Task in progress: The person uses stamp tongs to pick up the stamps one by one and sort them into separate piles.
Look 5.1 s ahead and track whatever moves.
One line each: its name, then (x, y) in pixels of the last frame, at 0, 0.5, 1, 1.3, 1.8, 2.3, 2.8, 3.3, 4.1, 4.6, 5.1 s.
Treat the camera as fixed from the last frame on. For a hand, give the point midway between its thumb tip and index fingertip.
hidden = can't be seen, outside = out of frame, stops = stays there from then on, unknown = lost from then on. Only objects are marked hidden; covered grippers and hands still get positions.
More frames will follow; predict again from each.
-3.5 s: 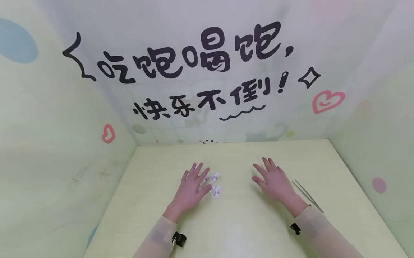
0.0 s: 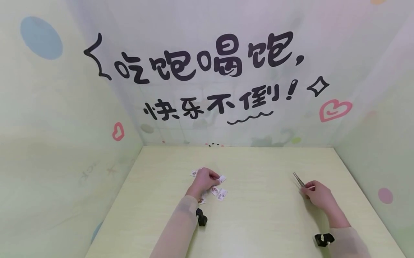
metal stamp tongs: (304, 186) (272, 184) (246, 187) (239, 186) (237, 186) (236, 185) (234, 186) (234, 186) (232, 186) (240, 184) (260, 186)
white printed stamp: (222, 179) (222, 179) (222, 179) (222, 179) (221, 179) (221, 179) (221, 178) (221, 179) (221, 178) (225, 177) (244, 183)
left hand: (213, 180) (213, 180) (213, 181) (213, 180) (213, 180) (213, 180) (213, 180) (213, 180) (213, 180) (216, 174) (234, 181)
right hand: (296, 187) (262, 185) (236, 187) (230, 187) (227, 187) (226, 186) (225, 188) (224, 187) (224, 187) (232, 185) (252, 186)

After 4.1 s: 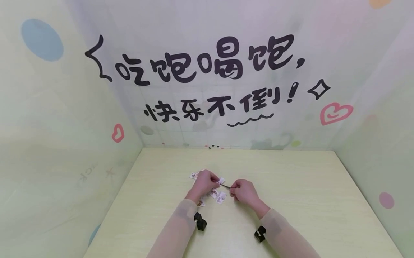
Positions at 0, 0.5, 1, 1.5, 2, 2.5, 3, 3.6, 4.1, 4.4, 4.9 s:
metal stamp tongs: (232, 188) (240, 186) (260, 189) (263, 190) (263, 192) (263, 195) (264, 195) (264, 195) (266, 193) (270, 190) (284, 184)
white printed stamp: (221, 181) (225, 180) (244, 186) (248, 188) (247, 188) (248, 187) (248, 187) (248, 187) (251, 185) (255, 183) (267, 177)
left hand: (213, 182) (215, 176) (234, 184) (239, 189) (240, 190) (240, 189) (240, 190) (239, 188) (230, 184) (220, 189) (215, 198)
right hand: (223, 190) (231, 187) (252, 189) (255, 191) (253, 194) (254, 195) (254, 195) (255, 195) (258, 192) (262, 190) (276, 185)

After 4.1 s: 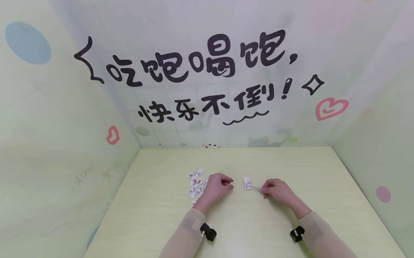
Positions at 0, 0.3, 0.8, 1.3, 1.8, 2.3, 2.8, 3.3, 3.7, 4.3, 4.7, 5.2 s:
metal stamp tongs: (263, 191) (267, 188) (280, 182) (297, 178) (305, 174) (307, 171) (309, 171) (309, 172) (311, 172) (299, 174) (258, 188) (240, 194)
white printed stamp: (247, 183) (251, 181) (264, 175) (281, 170) (289, 167) (291, 165) stops
left hand: (226, 183) (217, 188) (212, 198) stops
right hand: (255, 190) (259, 188) (273, 182) (289, 179) (297, 175) (298, 173) (300, 174) (301, 173) (303, 173) (289, 175) (249, 189) (231, 196)

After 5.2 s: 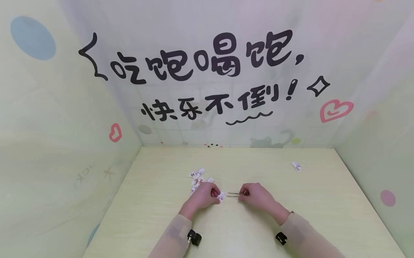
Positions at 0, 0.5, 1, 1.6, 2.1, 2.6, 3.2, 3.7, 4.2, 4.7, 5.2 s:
metal stamp tongs: (242, 195) (239, 195) (237, 196) (236, 199) (236, 199) (244, 198) (253, 198) (253, 201) (255, 205) stops
white printed stamp: (221, 196) (221, 196) (221, 196) (221, 196) (221, 196) (229, 198) (239, 203) stops
left hand: (213, 198) (213, 198) (213, 199) (213, 198) (213, 198) (217, 196) (231, 202) stops
right hand: (233, 197) (230, 198) (229, 199) (226, 202) (226, 200) (237, 198) (246, 198) (246, 203) (248, 205) stops

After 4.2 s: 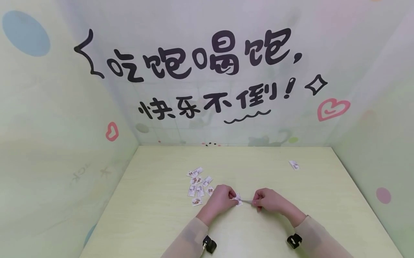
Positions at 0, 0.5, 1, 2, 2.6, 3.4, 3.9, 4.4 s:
metal stamp tongs: (254, 204) (253, 206) (254, 205) (254, 206) (254, 203) (255, 201) (256, 198) (265, 193)
white printed stamp: (238, 199) (237, 199) (238, 198) (237, 199) (237, 197) (238, 194) (240, 192) (250, 185)
left hand: (230, 200) (230, 199) (230, 199) (229, 198) (212, 189) (199, 182) stops
right hand: (246, 203) (245, 205) (246, 205) (246, 204) (245, 203) (246, 201) (247, 199) (257, 194)

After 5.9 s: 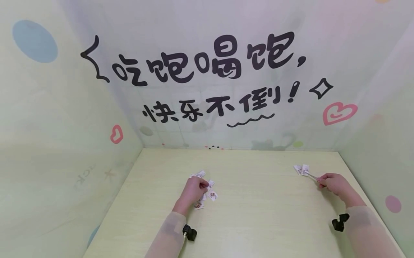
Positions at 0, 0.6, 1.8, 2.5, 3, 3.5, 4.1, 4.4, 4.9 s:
metal stamp tongs: (319, 180) (318, 180) (321, 185) (304, 182) (267, 182) (246, 185) (231, 185) (227, 184) (225, 186)
right hand: (310, 180) (310, 180) (313, 186) (294, 183) (258, 183) (238, 186) (221, 186) (218, 186) (216, 188)

